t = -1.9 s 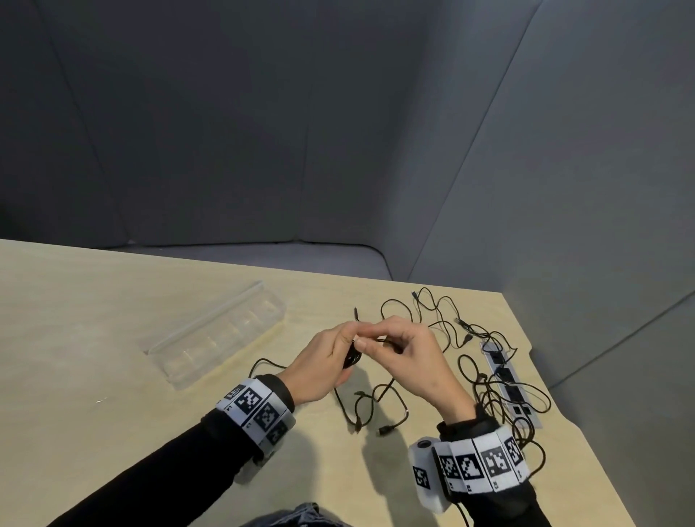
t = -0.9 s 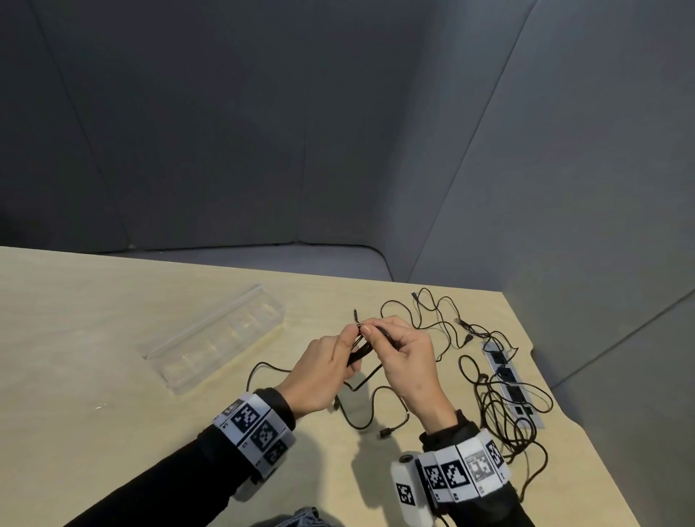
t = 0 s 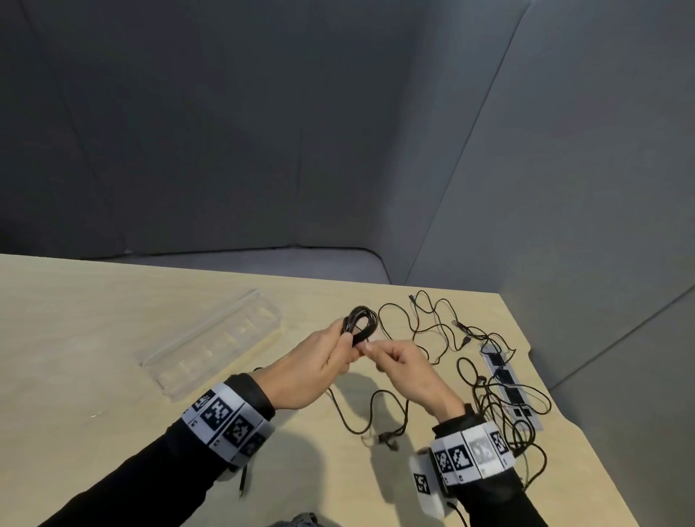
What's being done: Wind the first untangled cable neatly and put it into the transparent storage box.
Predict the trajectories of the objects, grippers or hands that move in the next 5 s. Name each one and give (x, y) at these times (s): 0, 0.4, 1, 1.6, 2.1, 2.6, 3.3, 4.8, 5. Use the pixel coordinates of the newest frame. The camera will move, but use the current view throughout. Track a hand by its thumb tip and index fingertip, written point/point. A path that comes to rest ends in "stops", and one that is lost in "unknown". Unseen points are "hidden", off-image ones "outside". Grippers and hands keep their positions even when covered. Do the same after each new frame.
black cable: (361, 324) (326, 314) (405, 364) (387, 301) (405, 303) (368, 289) (369, 318) (363, 343) (368, 338)
left hand: (356, 335)/(360, 347) (316, 317)/(315, 326) (389, 354)/(384, 355) (371, 297)/(366, 295) (384, 307)/(388, 302) (356, 294)/(349, 294) (349, 317)/(351, 318) (351, 339)/(360, 338) (364, 349)/(359, 351)
right hand: (362, 343)/(354, 359) (403, 356)/(385, 363) (418, 280)/(412, 280) (392, 344)/(391, 347) (406, 290)/(402, 296) (378, 337)/(362, 332) (386, 326)/(368, 309) (364, 345)/(358, 335) (358, 345)/(356, 318)

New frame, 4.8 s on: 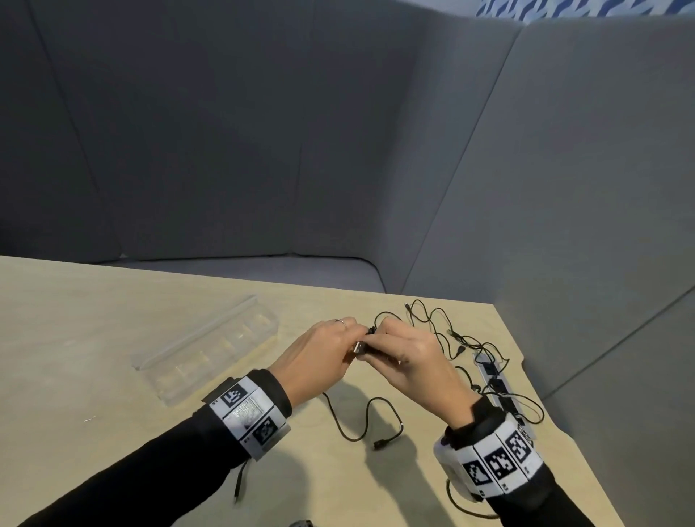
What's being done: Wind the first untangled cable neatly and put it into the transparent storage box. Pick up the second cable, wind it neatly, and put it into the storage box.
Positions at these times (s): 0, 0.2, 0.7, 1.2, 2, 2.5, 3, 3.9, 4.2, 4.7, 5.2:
black cable: (362, 348) (368, 343) (357, 364) (335, 366) (209, 354) (205, 370) (277, 376) (301, 393) stops
black cable: (333, 415) (333, 415) (333, 415) (333, 415) (333, 415) (333, 415) (333, 415) (333, 415) (333, 415) (333, 415) (388, 397)
transparent storage box: (208, 350) (208, 350) (208, 350) (208, 350) (208, 350) (231, 347) (289, 354) (311, 348) (313, 356) stops
left hand: (350, 344)/(359, 343) (363, 354)/(357, 356) (348, 359)/(347, 361) (318, 365)/(313, 368) (118, 385)/(120, 367) (178, 384)/(172, 383) (251, 388)/(249, 381) (268, 413)/(284, 397) (275, 424)/(279, 408) (285, 437)/(301, 415) (387, 445)/(387, 437)
right hand: (363, 349)/(357, 339) (357, 349)/(356, 322) (343, 367)/(343, 337) (312, 377)/(320, 368) (193, 364)/(199, 361) (191, 375)/(206, 365) (267, 385)/(276, 375) (295, 397)/(297, 396) (304, 399)/(303, 401) (359, 404)/(371, 383) (412, 410)/(405, 409)

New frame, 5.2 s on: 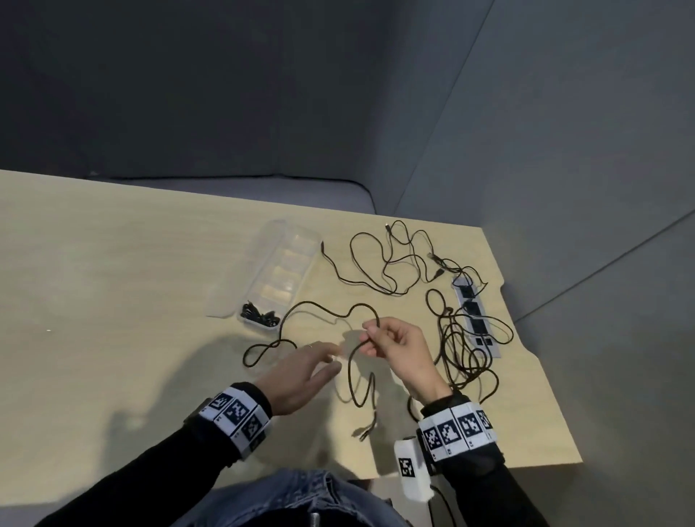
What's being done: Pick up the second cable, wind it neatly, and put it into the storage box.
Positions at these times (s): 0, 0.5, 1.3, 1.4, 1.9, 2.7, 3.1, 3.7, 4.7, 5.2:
black cable: (343, 316) (457, 337) (464, 307) (469, 318) (490, 297) (442, 338) (503, 302) (475, 264) (434, 323) (477, 297)
left hand: (340, 362)/(344, 354) (366, 359)/(370, 372) (407, 298)/(411, 298) (416, 306)/(420, 305) (432, 314)/(436, 332) (402, 260)/(415, 261) (458, 288)/(451, 322) (428, 263)/(443, 281) (407, 244)/(416, 268) (460, 318)/(441, 320)
right hand: (369, 329)/(362, 328) (503, 293)/(504, 286) (503, 316)/(490, 291) (487, 307)/(476, 285) (483, 295)/(469, 292) (440, 355)/(434, 354) (477, 294)/(470, 299) (474, 294)/(470, 295) (428, 344)/(420, 349) (459, 297)/(465, 299)

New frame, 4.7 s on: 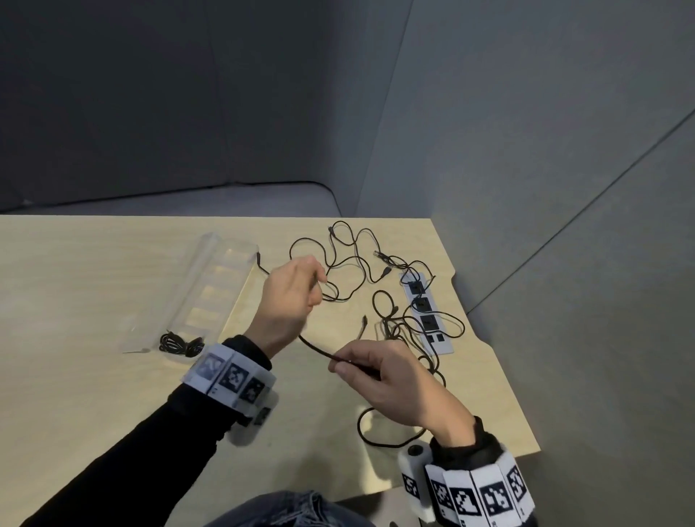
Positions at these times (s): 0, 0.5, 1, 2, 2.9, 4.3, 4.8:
black cable: (317, 349) (348, 317) (322, 287) (319, 337) (327, 297) (359, 324) (343, 322)
left hand: (309, 255)/(322, 279) (369, 330)/(358, 332) (325, 268)/(346, 273) (302, 260)/(287, 292) (316, 260)/(342, 266) (353, 343)/(323, 336) (355, 306)/(372, 312)
right hand: (337, 364)/(332, 370) (367, 307)/(372, 309) (388, 301)/(383, 312) (366, 347)/(374, 363) (361, 325)/(367, 347) (432, 295)/(430, 324) (449, 301)/(438, 316)

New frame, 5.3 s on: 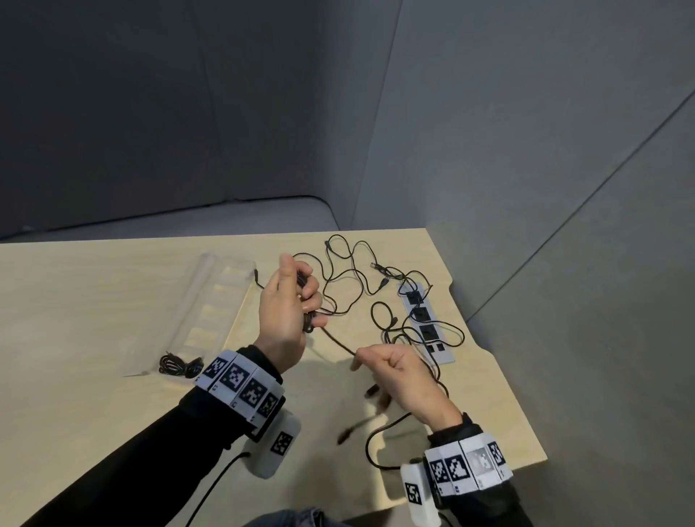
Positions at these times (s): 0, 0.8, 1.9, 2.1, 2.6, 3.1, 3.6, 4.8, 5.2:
black cable: (309, 318) (357, 341) (348, 316) (345, 310) (342, 312) (333, 300) (333, 328) (351, 327) (379, 360)
left hand: (283, 251)/(311, 271) (357, 299)/(364, 274) (348, 338)/(344, 295) (340, 345)/(324, 270) (317, 354)/(307, 326) (332, 302)/(322, 298) (291, 344)/(294, 345) (336, 328)/(332, 332) (378, 363)/(367, 364)
right hand: (357, 347)/(351, 370) (354, 324)/(347, 308) (363, 309)/(355, 315) (357, 304)/(355, 317) (354, 304)/(346, 324) (346, 296)/(334, 292) (348, 337)/(347, 345) (398, 369)/(381, 360) (362, 344)/(365, 339)

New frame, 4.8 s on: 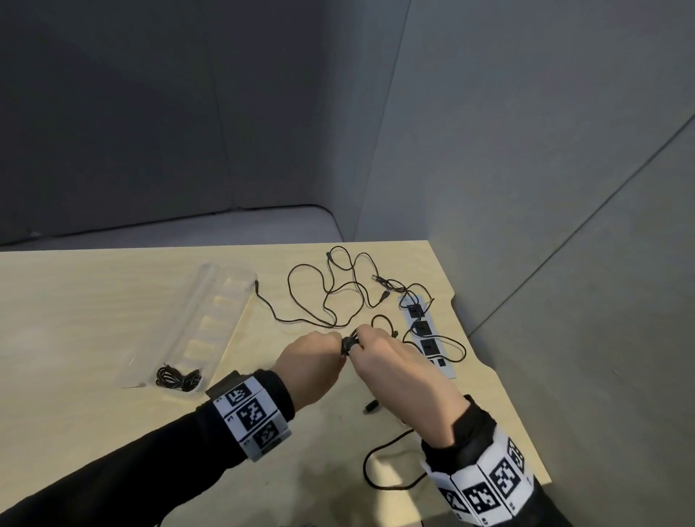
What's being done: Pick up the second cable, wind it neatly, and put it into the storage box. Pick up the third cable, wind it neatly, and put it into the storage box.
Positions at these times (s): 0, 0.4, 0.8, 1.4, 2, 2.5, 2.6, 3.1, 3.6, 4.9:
black cable: (349, 343) (376, 379) (360, 320) (289, 319) (216, 328) (189, 344) (192, 349) (233, 362) (257, 353) (278, 363)
transparent storage box: (205, 328) (205, 328) (205, 328) (205, 328) (205, 328) (205, 328) (205, 328) (238, 339) (266, 333) (280, 341)
left hand: (334, 344)/(330, 347) (376, 381)/(365, 382) (368, 330)/(352, 347) (290, 328)/(291, 329) (181, 416)/(178, 408) (174, 445)/(155, 430) (175, 444)/(155, 429) (195, 428)/(175, 411) (241, 390)/(217, 394) (255, 430)/(246, 435)
right hand: (396, 388)/(378, 379) (359, 363)/(362, 357) (359, 314)/(355, 306) (285, 332)/(279, 320) (216, 334)/(220, 320) (192, 345)/(196, 344) (199, 344)/(201, 346) (224, 362)/(233, 356) (265, 352)/(264, 356) (350, 371)/(357, 340)

